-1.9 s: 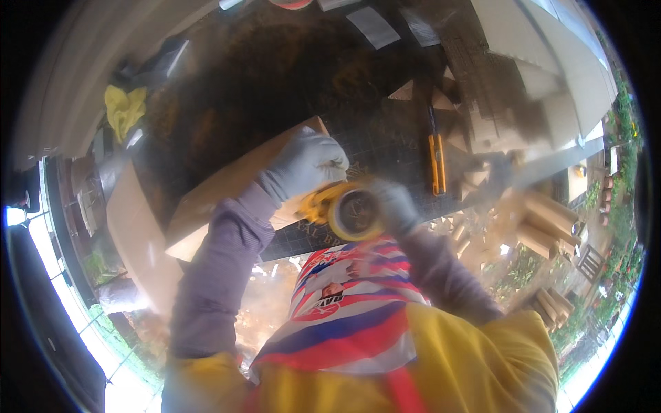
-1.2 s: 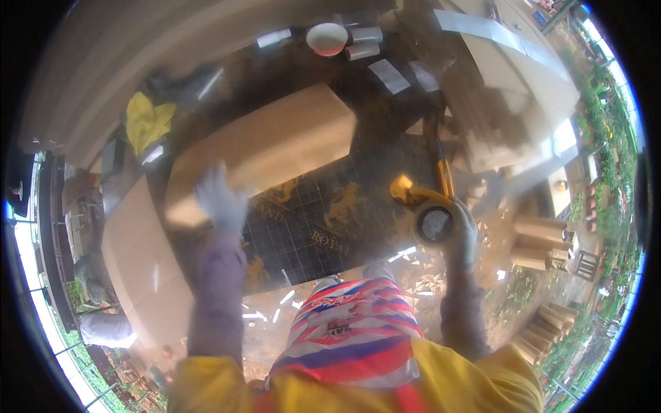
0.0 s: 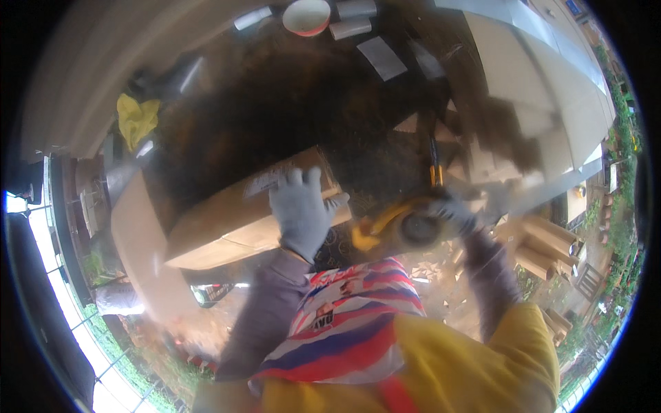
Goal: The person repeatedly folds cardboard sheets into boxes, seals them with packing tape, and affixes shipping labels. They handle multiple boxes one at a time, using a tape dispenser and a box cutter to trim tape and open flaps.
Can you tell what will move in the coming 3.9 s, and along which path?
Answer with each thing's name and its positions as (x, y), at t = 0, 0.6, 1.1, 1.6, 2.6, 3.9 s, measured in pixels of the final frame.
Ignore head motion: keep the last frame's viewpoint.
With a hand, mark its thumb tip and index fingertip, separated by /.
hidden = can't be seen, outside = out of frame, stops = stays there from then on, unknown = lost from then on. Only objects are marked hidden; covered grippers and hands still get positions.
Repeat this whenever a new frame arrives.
sealed long cardboard box: (253, 214) (254, 215) (263, 213) (239, 268) (431, 386) (425, 375)
yellow tape dispenser: (405, 224) (390, 197) (393, 188) (394, 191) (396, 195) (396, 195)
left hand: (342, 196)/(317, 172) (336, 191)/(322, 156) (198, 239)/(191, 231) (200, 287)/(202, 280) (445, 397)/(446, 396) (417, 344)/(416, 342)
right hand: (403, 203)/(391, 190) (375, 225)/(375, 208) (372, 166)/(375, 161) (269, 130)/(267, 119) (438, 374)/(427, 373) (422, 331)/(421, 327)

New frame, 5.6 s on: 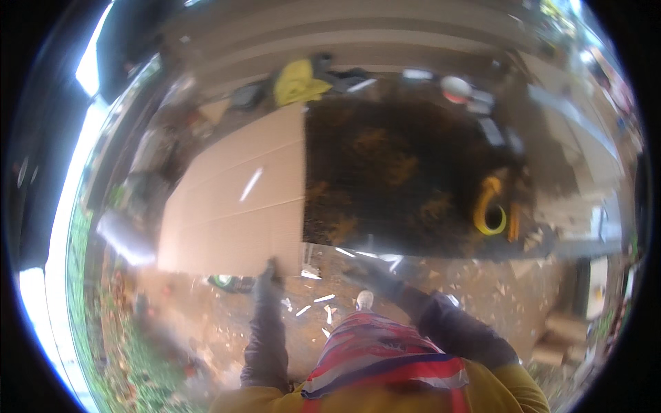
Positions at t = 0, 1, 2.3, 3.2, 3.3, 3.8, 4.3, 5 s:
large creased cardboard sheet: (243, 196) (351, 194) hidden (353, 201) stops
cardboard tube sleeve: hidden hidden (582, 328) (556, 333) (544, 341) (449, 372) (388, 402) (408, 317)
cardboard tube sleeve: hidden hidden (569, 355) (541, 356) (539, 353) (567, 339) (628, 190) (441, 62)
white printed shipping label: hidden hidden (583, 327) (557, 343) (545, 347) (455, 372) (443, 379) outside
left hand: (268, 266)/(272, 261) (297, 252)/(302, 254) (587, 319)/(582, 316) (554, 340)/(550, 338) (541, 348)/(538, 345) (441, 385)/(441, 382) (355, 412)/(355, 411) (335, 296)/(316, 291)
right hand: (346, 278)/(348, 264) (439, 274)/(437, 276) (550, 386)/(547, 385) (542, 365)/(543, 365) (542, 362)/(542, 363) (581, 339)/(581, 336) unknown

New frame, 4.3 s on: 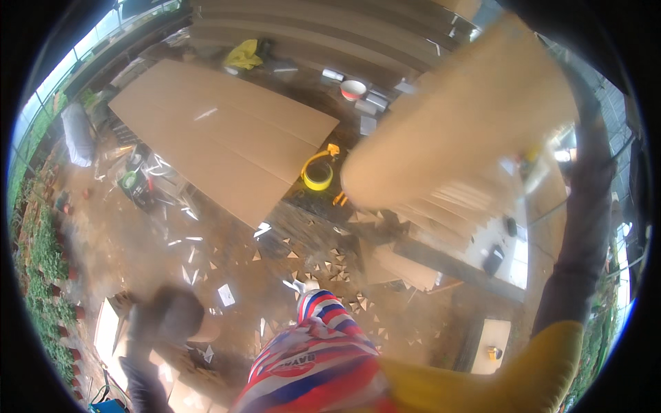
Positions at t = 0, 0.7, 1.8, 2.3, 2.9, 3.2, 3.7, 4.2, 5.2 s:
yellow tape dispenser: (318, 170) (318, 170) (318, 170) (318, 170) (318, 170) (318, 170) (318, 170) (318, 170) (337, 173)
large creased cardboard sheet: (222, 129) (222, 129) (222, 129) (222, 129) (241, 145) (239, 152) (230, 162) stops
cardboard tube sleeve: (181, 315) (167, 110) (380, 62) (371, 79) (371, 79) (371, 79) (380, 71) (264, 135) (258, 158)
cardboard tube sleeve: (460, 129) (331, 56) stops
white printed shipping label: (218, 295) (114, 110) (391, 18) (365, 176) (383, 183) (368, 155) stops
left hand: (145, 295)/(148, 297) (150, 73)/(148, 77) (385, 14)/(380, 18) (219, 205)/(234, 169) (255, 215)/(275, 201) (245, 206)/(261, 193) (385, 34)/(392, 22) (178, 130)/(178, 126) (190, 128)/(193, 128)
right hand: (526, 88)/(521, 74) (356, 43)/(354, 39) (398, 26)/(401, 21) (362, 179)/(363, 172) (379, 190)/(381, 184) (361, 154)/(374, 146) (336, 144)/(318, 134) (335, 145)/(327, 135) (335, 193)/(352, 187)

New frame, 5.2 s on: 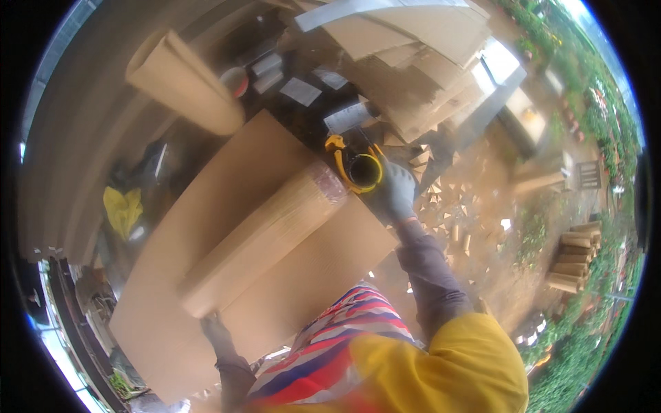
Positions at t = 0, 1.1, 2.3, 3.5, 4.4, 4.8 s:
large creased cardboard sheet: (248, 253) (248, 253) (248, 253) (258, 281) (285, 309) (291, 313)
cardboard tube sleeve: (263, 240) (264, 236) (174, 292) stops
orange box cutter: hidden (376, 177) (182, 280) (189, 268) (267, 360) (275, 364)
left hand: (205, 315)/(203, 308) (221, 313)/(217, 304) (177, 274)/(174, 256) (167, 226)/(163, 221) stops
right hand: (377, 180)/(380, 158) (362, 188)/(362, 185) (182, 298)/(189, 286) (193, 266)/(192, 256) (267, 388)/(269, 359) (272, 390)/(283, 371)

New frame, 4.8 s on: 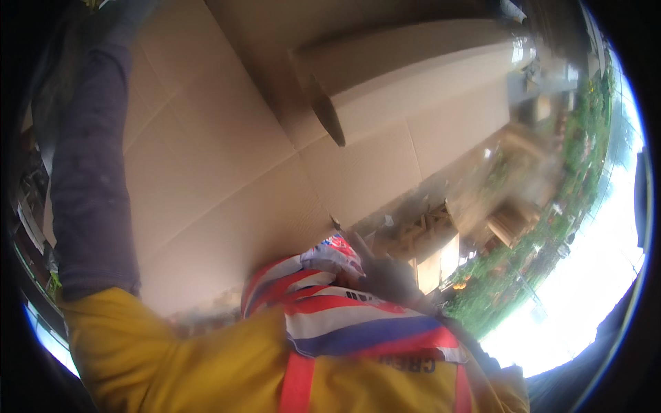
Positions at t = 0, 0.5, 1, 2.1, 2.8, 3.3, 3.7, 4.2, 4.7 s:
yellow tape dispenser: (524, 48) (524, 48) (524, 48) (524, 48) (524, 48) (523, 49) (541, 40) (525, 53) (558, 85)
large creased cardboard sheet: (299, 155) (373, 164) (373, 164) (354, 76) outside outside outside outside outside
cardboard offcut: hidden (187, 170) (120, 225) stops
cardboard tube sleeve: (413, 77) (413, 77) (413, 77) (368, 26) (350, 44) (354, 43) (356, 50) (357, 50) (362, 45)
orange box cutter: (339, 229) (330, 223) hidden (543, 78) stops
left hand: outside outside (312, 234)/(312, 208) (458, 142)/(463, 123) (468, 89)/(457, 78) (483, 80)/(457, 20) (485, 91)/(462, 31) (485, 81)/(455, 28) (488, 83)/(460, 25)
right hand: (350, 274)/(362, 240) (417, 291)/(430, 284) (493, 176)/(502, 169) (501, 68)/(497, 17) (477, 54)/(465, 4) (502, 66)/(511, 41) (541, 48)/(539, 31) (534, 37)/(529, 26) (564, 80)/(558, 69)

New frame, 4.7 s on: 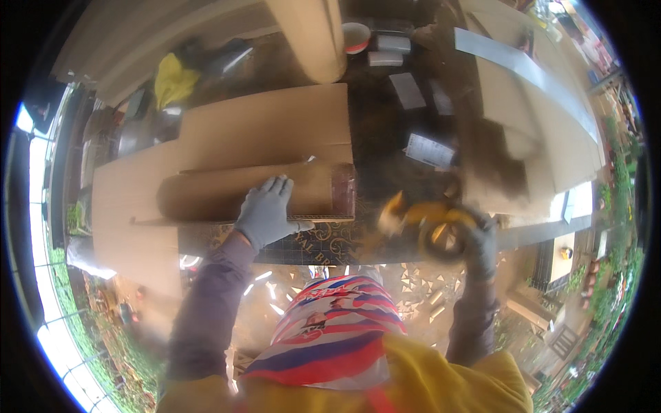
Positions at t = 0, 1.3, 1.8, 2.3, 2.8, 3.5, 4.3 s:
yellow tape dispenser: (432, 227) (428, 253) (398, 230) (397, 217) stops
large creased cardboard sheet: (266, 148) (263, 148) (260, 146) (265, 150) (261, 153) (253, 166) (256, 190)
cardboard tube sleeve: (258, 192) (259, 189) (258, 187) (261, 193) (258, 198) (246, 198) (212, 183)
small white paper slip: (407, 90) (407, 90) (407, 90) (407, 90) (397, 77) (280, 160) hidden
left hand: (308, 229)/(284, 179) (311, 217)/(285, 178) (318, 217)/(292, 185) (316, 223)/(291, 187) (313, 232)/(293, 184) (319, 226)/(298, 189) (284, 192)/(280, 166)
right hand: (455, 219)/(446, 205) (453, 213)/(452, 201) (385, 252)/(396, 239) (304, 232)/(305, 232) (384, 98)/(393, 95) (291, 104)/(297, 84) (318, 189)/(329, 163)

